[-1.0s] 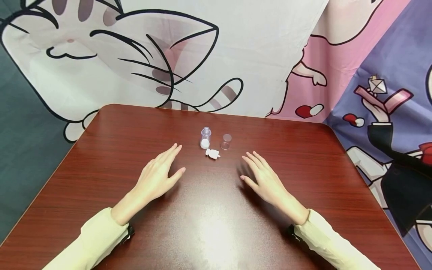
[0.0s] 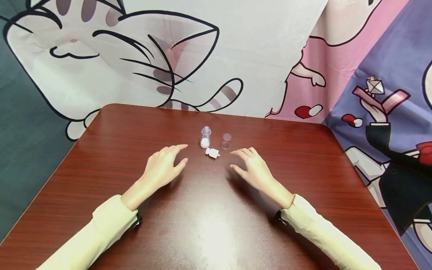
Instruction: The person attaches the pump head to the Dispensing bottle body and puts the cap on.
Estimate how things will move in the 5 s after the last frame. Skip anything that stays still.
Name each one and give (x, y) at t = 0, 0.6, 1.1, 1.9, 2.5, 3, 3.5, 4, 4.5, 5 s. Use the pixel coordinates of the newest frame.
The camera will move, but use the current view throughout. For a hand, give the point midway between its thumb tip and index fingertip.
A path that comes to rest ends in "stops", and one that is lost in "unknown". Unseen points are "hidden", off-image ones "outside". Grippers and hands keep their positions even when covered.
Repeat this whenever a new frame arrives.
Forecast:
left hand: (186, 153) (189, 144) (191, 141) (200, 135) (204, 131) (204, 131) (206, 132) (207, 133) stops
right hand: (231, 160) (225, 154) (221, 153) (215, 151) (214, 150) (213, 151) (213, 151) stops

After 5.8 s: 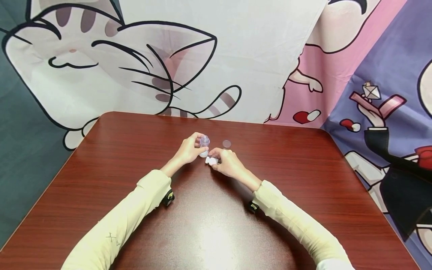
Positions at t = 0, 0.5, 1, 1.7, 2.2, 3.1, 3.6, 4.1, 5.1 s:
white pump head: (212, 160) (215, 160) (216, 159) (216, 155) (216, 151) (215, 145) (215, 141) (215, 138) (212, 135)
right hand: (210, 162) (211, 162) (213, 159) (214, 155) (214, 152) (212, 144) (213, 141) (214, 138) (212, 134)

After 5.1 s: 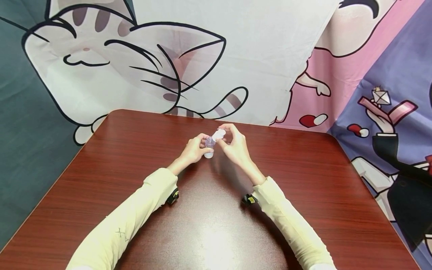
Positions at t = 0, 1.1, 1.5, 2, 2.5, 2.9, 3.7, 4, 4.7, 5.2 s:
right hand: (218, 134) (214, 133) (212, 133) stops

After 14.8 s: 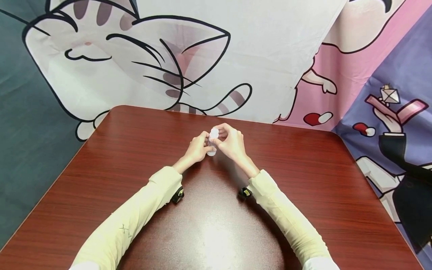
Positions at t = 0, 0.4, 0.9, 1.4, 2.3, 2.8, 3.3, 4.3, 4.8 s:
right hand: (212, 134) (213, 134) (213, 134) (213, 134) (212, 137) (212, 137) (214, 137) (229, 135) (233, 138)

